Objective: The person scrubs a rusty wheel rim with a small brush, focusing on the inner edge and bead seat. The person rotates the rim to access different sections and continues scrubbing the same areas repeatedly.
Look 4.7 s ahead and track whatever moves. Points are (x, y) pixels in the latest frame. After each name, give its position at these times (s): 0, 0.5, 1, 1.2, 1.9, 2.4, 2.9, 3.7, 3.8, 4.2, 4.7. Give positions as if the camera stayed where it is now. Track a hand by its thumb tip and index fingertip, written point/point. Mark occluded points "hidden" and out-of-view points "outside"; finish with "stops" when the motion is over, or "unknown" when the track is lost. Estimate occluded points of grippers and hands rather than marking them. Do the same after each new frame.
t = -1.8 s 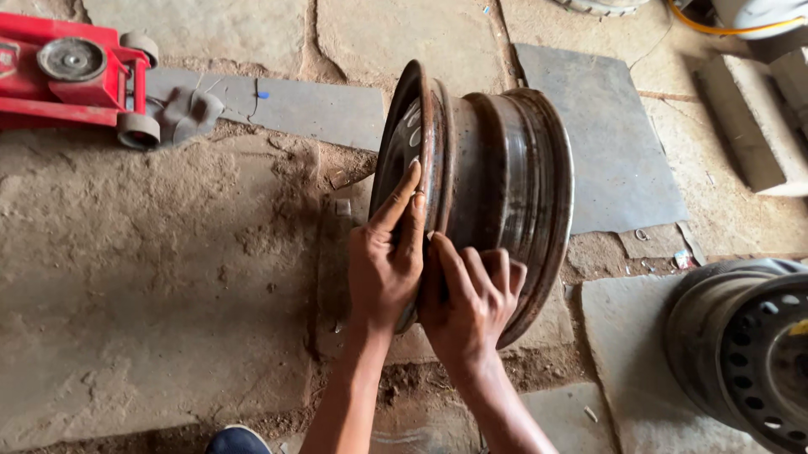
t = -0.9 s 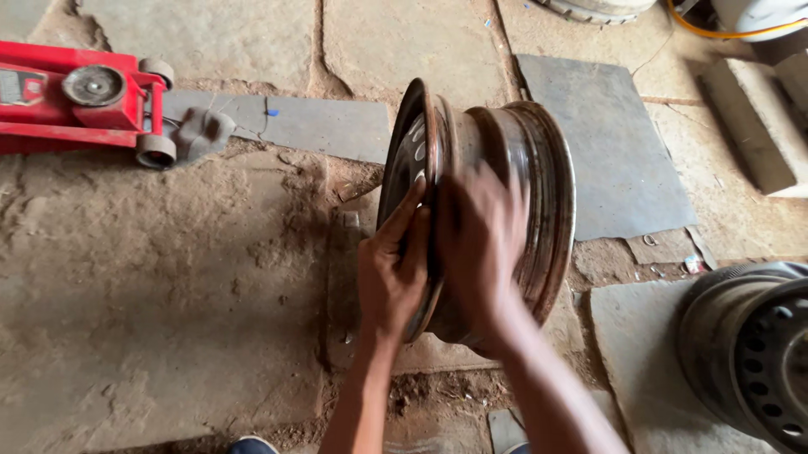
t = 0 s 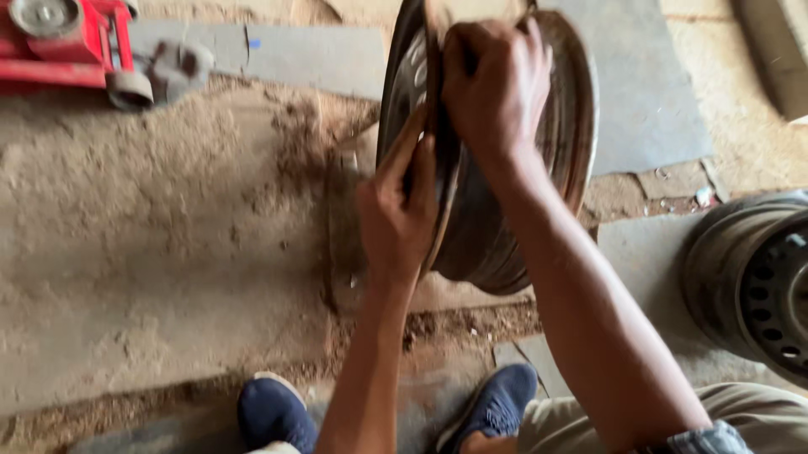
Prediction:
rusty steel wheel rim: (490, 145) (475, 117) (491, 159) (491, 159) (488, 174) (485, 170) (484, 160) (478, 137) (481, 134) (471, 133) (471, 142)
small scrubbing brush: (431, 146) (428, 136) hidden hidden hidden hidden hidden (429, 180) (429, 179) (428, 173) hidden
left hand: (426, 147)/(419, 114) (401, 137)/(393, 106) (410, 153)/(400, 137) (412, 155)/(408, 160) (416, 154)/(414, 161) (412, 131)/(412, 140) (423, 93)/(421, 103) (416, 86)/(415, 109) (420, 85)/(418, 99) stops
right hand: (457, 45)/(459, 44) (428, 144)/(436, 113) (432, 174)/(441, 131) (430, 158)/(441, 120) (443, 92)/(440, 80) (436, 81)/(439, 71) (440, 66)/(441, 65) (434, 197)/(440, 162) (441, 165)/(450, 131) (429, 182)/(438, 154) (444, 187)/(450, 151)

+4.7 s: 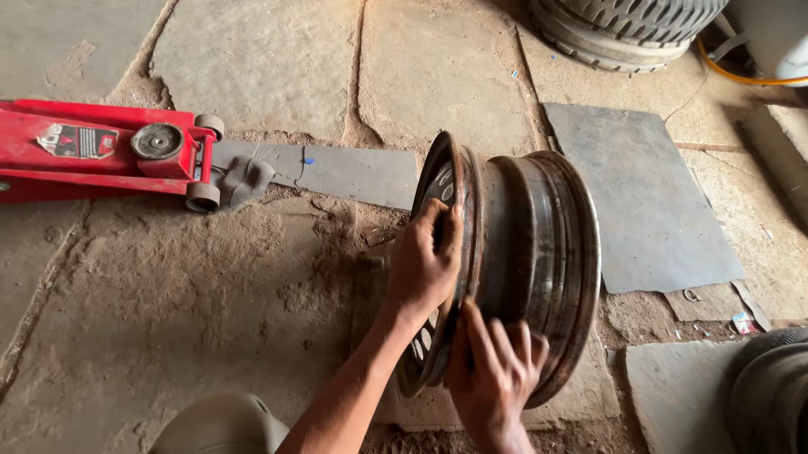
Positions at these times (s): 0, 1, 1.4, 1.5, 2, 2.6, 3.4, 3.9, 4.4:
rusty steel wheel rim: (502, 265) (496, 250) (497, 257) (496, 257) (490, 250) (497, 254) (497, 259) (485, 266) (498, 263)
left hand: (457, 210)/(455, 222) (450, 190)/(446, 215) (453, 197)/(451, 221) (453, 200)/(450, 222) (449, 193)/(449, 218) (449, 200)/(445, 226) (446, 204)/(444, 220) (442, 204)/(440, 219) (451, 209)/(447, 216)
right hand: (477, 301)/(483, 270) (463, 275)/(469, 245) (462, 242)/(465, 221) (468, 268)/(466, 248) (451, 283)/(460, 257) (463, 256)/(467, 238) (451, 252)/(456, 227) (457, 243)/(463, 224) (467, 254)/(477, 228)

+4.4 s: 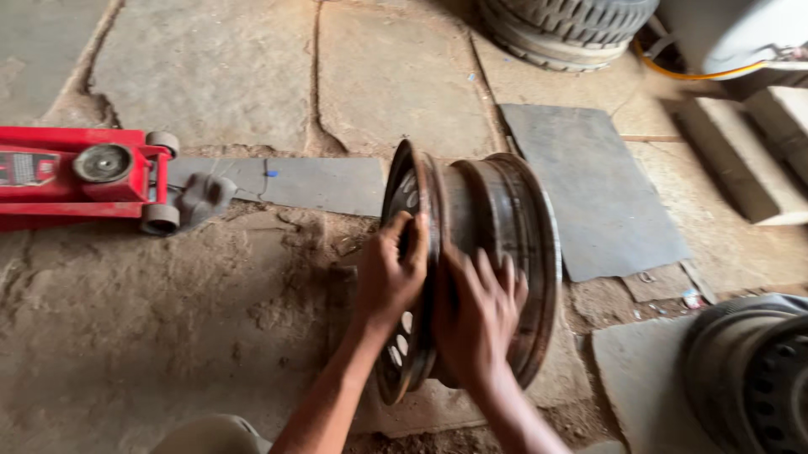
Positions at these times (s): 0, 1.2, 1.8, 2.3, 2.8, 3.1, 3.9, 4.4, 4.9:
rusty steel wheel rim: (470, 270) (466, 255) (467, 264) (465, 265) (462, 267) (455, 266) (455, 269) (459, 279) (462, 288)
left hand: (421, 219)/(416, 226) (422, 199)/(420, 222) (426, 201)/(424, 220) (420, 203)/(423, 218) (419, 213)/(424, 228) (418, 221)/(418, 244) (422, 226)/(423, 248) (425, 249)/(423, 269) (424, 266)/(425, 286)
right hand: (439, 262)/(448, 236) (434, 293)/(442, 265) (444, 221)/(445, 204) (439, 241)/(431, 230) (441, 210)/(437, 207) (428, 284)/(427, 255) (441, 195)/(440, 191) (442, 176)/(439, 171) (440, 184)/(439, 183)

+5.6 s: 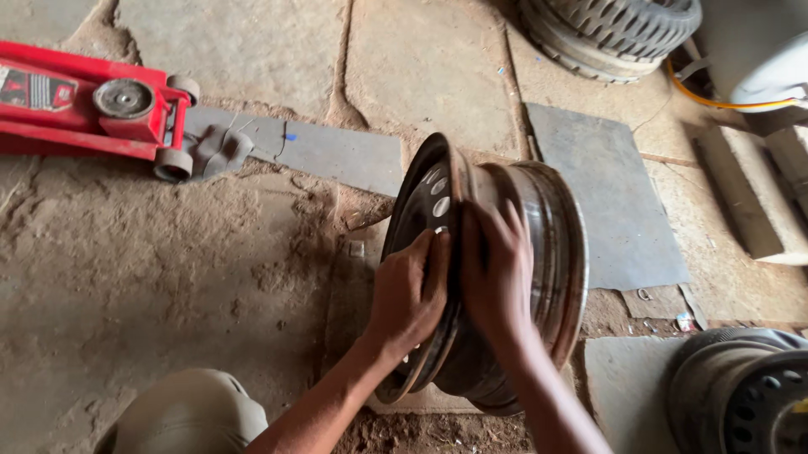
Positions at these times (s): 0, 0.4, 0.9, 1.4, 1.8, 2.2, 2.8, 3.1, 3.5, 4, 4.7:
rusty steel wheel rim: (484, 277) (485, 266) (481, 274) (482, 280) (484, 281) (488, 282) (483, 281) (490, 274) (478, 281) (485, 263) (495, 262)
small scrubbing brush: hidden (452, 261) (441, 253) (439, 259) (439, 252) (445, 256) (441, 253) (439, 251) (437, 249) (436, 273) (455, 195)
left hand: (444, 239)/(448, 261) (440, 263)/(442, 286) (440, 310)/(457, 274) (442, 313)/(456, 295) (449, 304)/(458, 280) (450, 318)/(449, 303) (449, 311)/(450, 290) (449, 306)/(434, 305) (448, 299)/(450, 289) (435, 311)/(440, 267) (428, 321)/(432, 297)
right hand: (467, 221)/(464, 202) (458, 302)/(466, 270) (445, 266)/(434, 236) (459, 265)/(445, 249) (451, 253)/(437, 237) (461, 255)/(447, 243) (457, 206)/(446, 199) (445, 247)/(433, 228) (449, 251)/(433, 228) (450, 296)/(441, 271) (460, 228)/(457, 203)

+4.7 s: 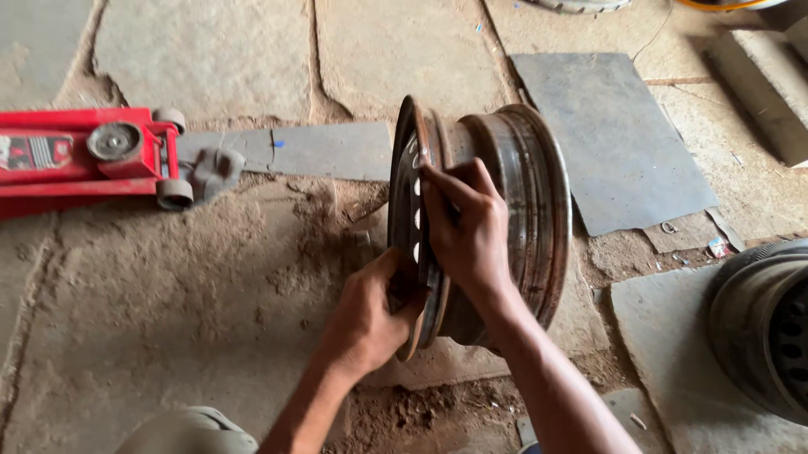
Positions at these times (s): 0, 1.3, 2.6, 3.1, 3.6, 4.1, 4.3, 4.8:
small scrubbing brush: (423, 169) hidden hidden hidden (418, 152) hidden hidden hidden
left hand: (424, 299)/(424, 274) (425, 289)/(417, 286) (429, 302)/(421, 302) (427, 301)/(420, 298) (422, 297)/(423, 289) (411, 295)/(415, 293) (404, 284)/(413, 283) (402, 291)/(411, 288)
right hand: (435, 201)/(426, 176) (419, 209)/(407, 188) (420, 200)/(419, 195) (421, 194)/(415, 174) (427, 179)/(422, 162) (437, 209)/(427, 187) (428, 224)/(417, 207) (426, 204)/(416, 183)

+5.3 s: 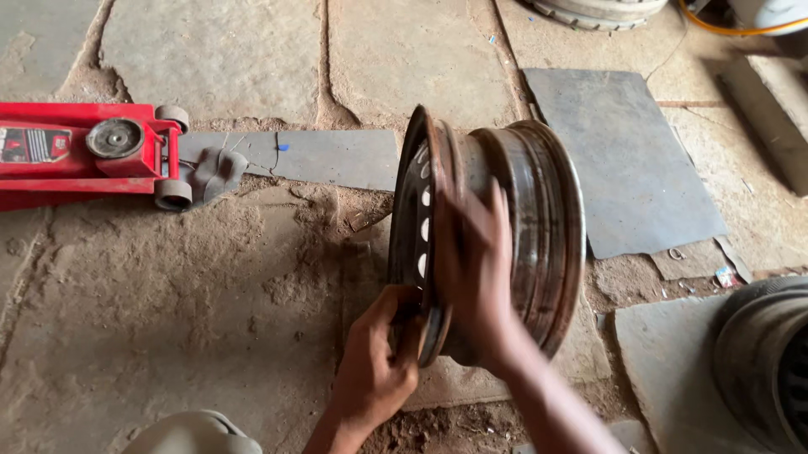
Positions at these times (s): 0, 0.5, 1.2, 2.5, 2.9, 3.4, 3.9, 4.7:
rusty steel wheel rim: (489, 240) (484, 243) (492, 244) (499, 251) (497, 252) (510, 244) (513, 241) (502, 235)
small scrubbing brush: hidden hidden hidden hidden hidden (454, 181) (457, 167) (434, 315)
left hand: (422, 323)/(426, 316) (427, 322)/(427, 314) (427, 316)/(439, 315) (423, 308)/(428, 320) (420, 310)/(431, 320) (423, 307)/(431, 311) (422, 292)/(428, 298) (429, 245)/(431, 262)
right hand: (446, 209)/(439, 195) (436, 228)/(423, 214) (458, 233)/(452, 215) (452, 299)/(449, 268) (451, 204)/(443, 208) (469, 206)/(457, 202) (470, 197)/(459, 187) (430, 334)/(439, 302)

